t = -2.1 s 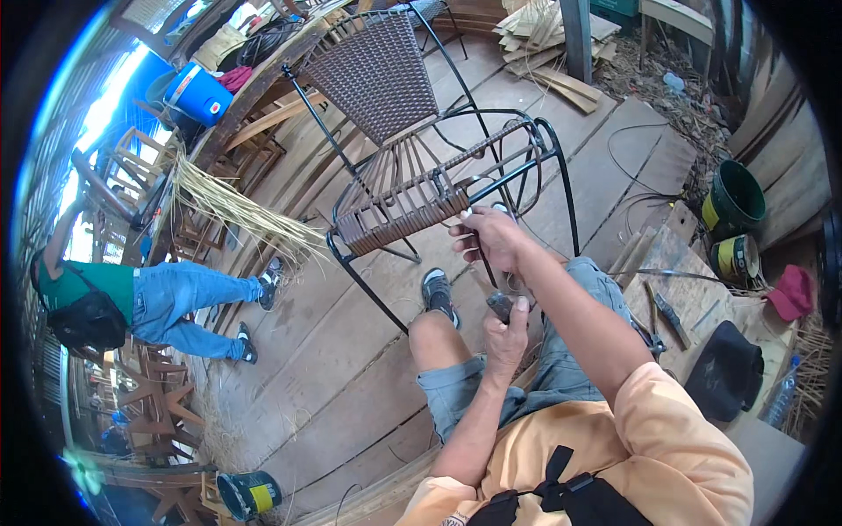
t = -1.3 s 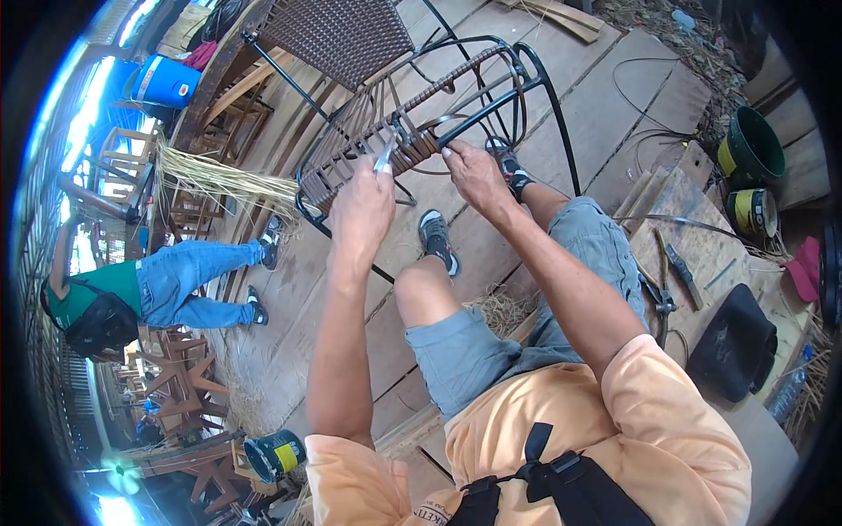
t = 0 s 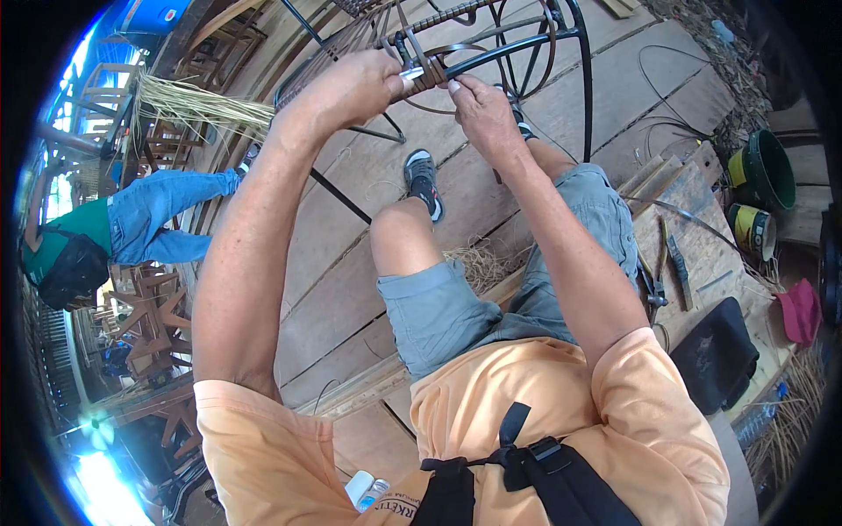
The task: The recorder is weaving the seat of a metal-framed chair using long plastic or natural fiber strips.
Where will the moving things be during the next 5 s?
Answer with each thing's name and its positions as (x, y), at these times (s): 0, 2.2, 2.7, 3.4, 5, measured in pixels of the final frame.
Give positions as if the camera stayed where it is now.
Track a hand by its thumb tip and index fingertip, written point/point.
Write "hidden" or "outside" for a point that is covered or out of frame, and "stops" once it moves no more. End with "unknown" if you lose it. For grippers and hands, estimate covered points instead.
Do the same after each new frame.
long brown weaving strip: (445, 83) (457, 86) (454, 92) (458, 96) (471, 124)
small metal pliers: (409, 75) (416, 123) (415, 87) (419, 92) hidden
left hand: (407, 76)/(382, 89) (417, 136)/(411, 141) (405, 115)/(402, 125) (410, 101)/(389, 103) (643, 195)/(643, 194)
right hand: (455, 85)/(446, 88) (460, 96)/(454, 108) (459, 103)/(451, 114) (459, 108)/(450, 120) (480, 161)/(475, 166)

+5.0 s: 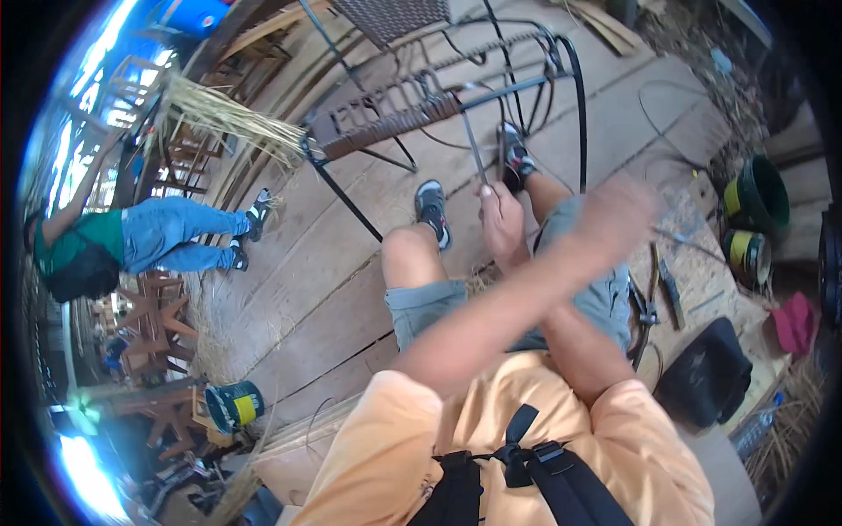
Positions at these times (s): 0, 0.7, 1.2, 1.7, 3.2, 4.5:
long brown weaving strip: (476, 158) (483, 168) (482, 174) (483, 170) (486, 169) (475, 169)
left hand: (626, 218)/(626, 218) (423, 116)/(409, 102) (441, 129)/(419, 107) (442, 87)/(431, 71) (355, 265)/(343, 252) (441, 160)/(444, 182)
right hand: (483, 191)/(478, 196) (494, 198)/(488, 210) (498, 202)/(490, 211) (497, 207)/(487, 217) (500, 200)/(493, 210) (498, 196)/(487, 204)

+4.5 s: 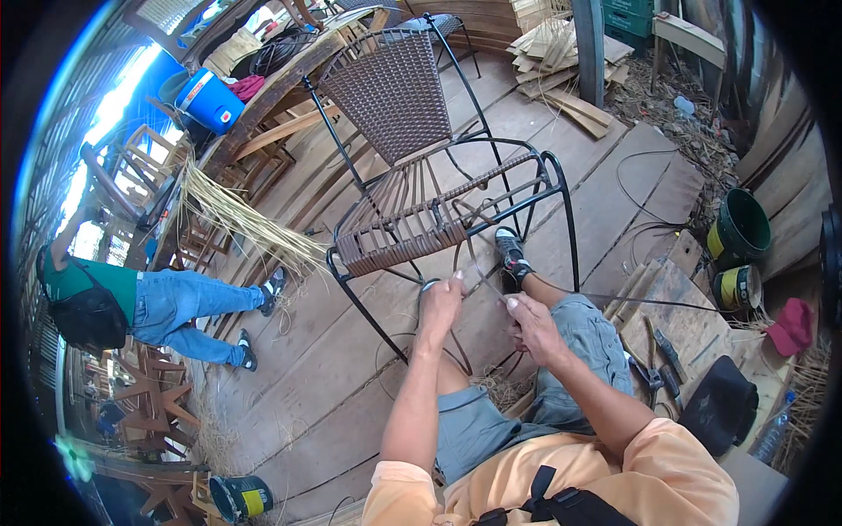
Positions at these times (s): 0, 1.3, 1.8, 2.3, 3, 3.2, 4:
long brown weaving strip: (487, 283) (475, 250) (500, 245) (469, 264) (480, 285) (444, 307) (498, 320)
left hand: (456, 276)/(458, 295) (480, 258)/(486, 266) (486, 260)/(494, 269) (466, 275)/(472, 283) (515, 383)/(512, 379) (468, 332)/(478, 336) (499, 340)/(507, 350)
right hand: (510, 306)/(501, 314) (496, 221)/(498, 212) (512, 257)/(503, 255) (491, 338)/(484, 331) (502, 279)/(489, 279) (493, 370)/(488, 365) (506, 393)/(495, 388)

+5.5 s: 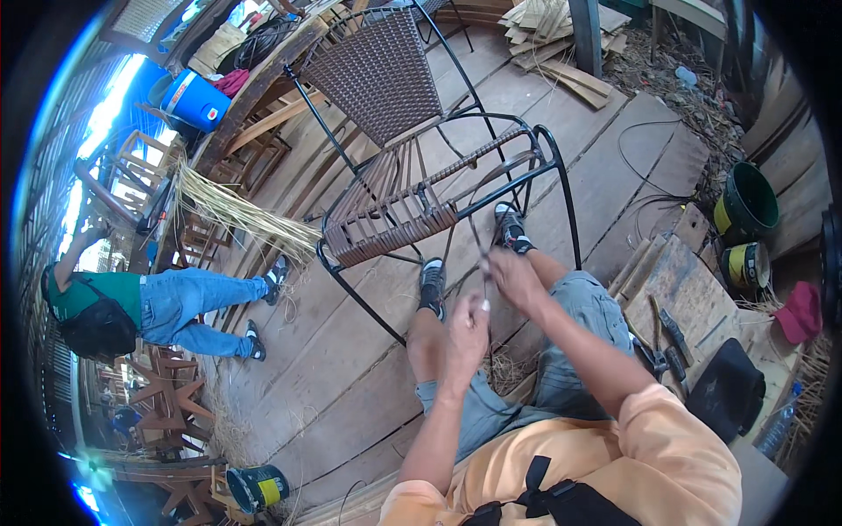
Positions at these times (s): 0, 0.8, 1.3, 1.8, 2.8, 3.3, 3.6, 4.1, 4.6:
metal-framed woven chair: (414, 164) (414, 164) (414, 164) (414, 164) (425, 158) (423, 168) (409, 161) (430, 150) (431, 150)
long brown weaving strip: (480, 256) (416, 343) (414, 348) (385, 427) (458, 227) (468, 236) (450, 187) (441, 141) (438, 198)
left hand: (483, 305)/(478, 295) (395, 413)/(399, 413) (374, 404)/(398, 411) (368, 379)/(391, 385) (446, 234)/(447, 197) (450, 235)/(452, 200) (451, 208)/(444, 173) (441, 156)/(439, 169) (420, 149)/(418, 163)
right hand: (488, 278)/(489, 277) (423, 452)/(419, 445) (419, 461)/(412, 455) (408, 444)/(409, 442) (461, 234)/(453, 244) (476, 244)/(468, 255) (442, 193)/(443, 210) (534, 112)/(512, 133) (699, 316)/(695, 313)

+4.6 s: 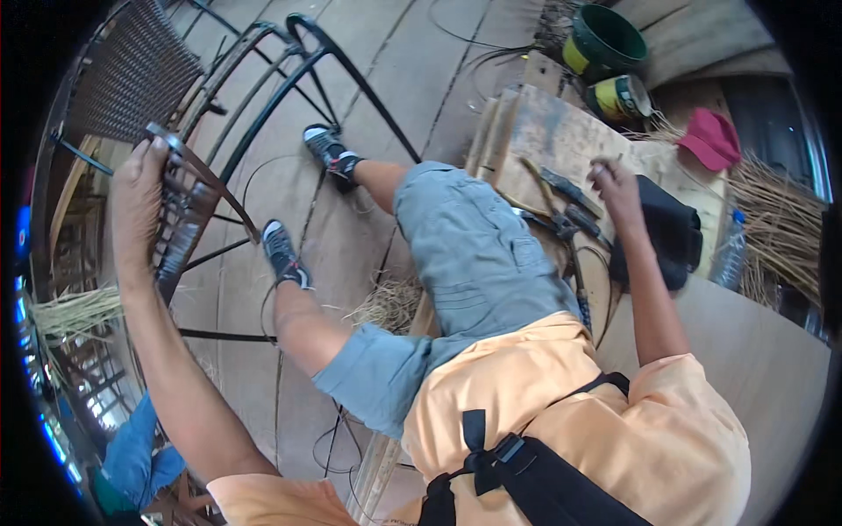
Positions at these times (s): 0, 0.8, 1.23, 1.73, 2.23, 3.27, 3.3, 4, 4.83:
metal-framed woven chair: (184, 125) (179, 130) (179, 130) (181, 132) (178, 140) (151, 171) (151, 171) (185, 140) (186, 141)
long brown weaving strip: (210, 178) (119, 230) (258, 166) (255, 181) (257, 175) (157, 192) (157, 187) (201, 142) (199, 145)
hammer with wrapped handle: (578, 274) (548, 218) (370, 248) (351, 257) (346, 243) (371, 266) (369, 266) (325, 253) (309, 247)
left hand: (161, 136)/(173, 151) (116, 154)/(145, 135) (224, 201)/(222, 172) (205, 212)/(214, 176) (205, 204)/(215, 170) (86, 105)/(127, 122) (79, 89)/(114, 105) (144, 69)/(170, 82) (129, 72)/(158, 84)
right hand: (597, 168)/(590, 165) (551, 219)/(533, 196) (363, 239)/(349, 230) (348, 224)/(334, 238) (335, 223)/(325, 239) (365, 233)/(375, 246) (362, 235)/(373, 248) (344, 253)/(345, 266) (337, 230)/(337, 249)

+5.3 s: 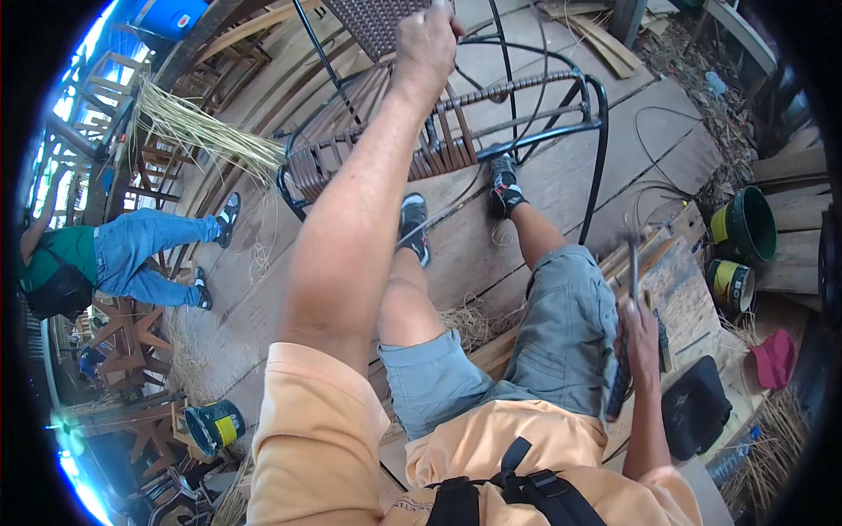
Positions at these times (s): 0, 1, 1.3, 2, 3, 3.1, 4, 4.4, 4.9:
metal-framed woven chair: (441, 85) (448, 124) (456, 126) (460, 130) (438, 132) (446, 133) (449, 149) stops
long brown weaving strip: (457, 105) (511, 65) (496, 204) (465, 189) (478, 193) (471, 193) (277, 326) (409, 178) (447, 96)
hammer with wrapped handle: (629, 322) hidden hidden hidden (613, 457) hidden hidden hidden hidden
left hand: (459, 15)/(450, 20) (473, 92)/(484, 124) (459, 197)/(456, 182) (483, 219)/(487, 205) (454, 234)/(450, 210) (454, 239)/(451, 215) (135, 458)/(127, 456) (325, 356)/(319, 333) (488, 225)/(493, 241)
right hand: (630, 305)/(621, 318) (482, 191)/(493, 190) (486, 180)/(500, 183) (488, 177)/(504, 181) (495, 174)/(509, 178) (492, 180)/(509, 183) (494, 209)/(508, 211) (490, 243)/(502, 245) (503, 60)/(496, 57)

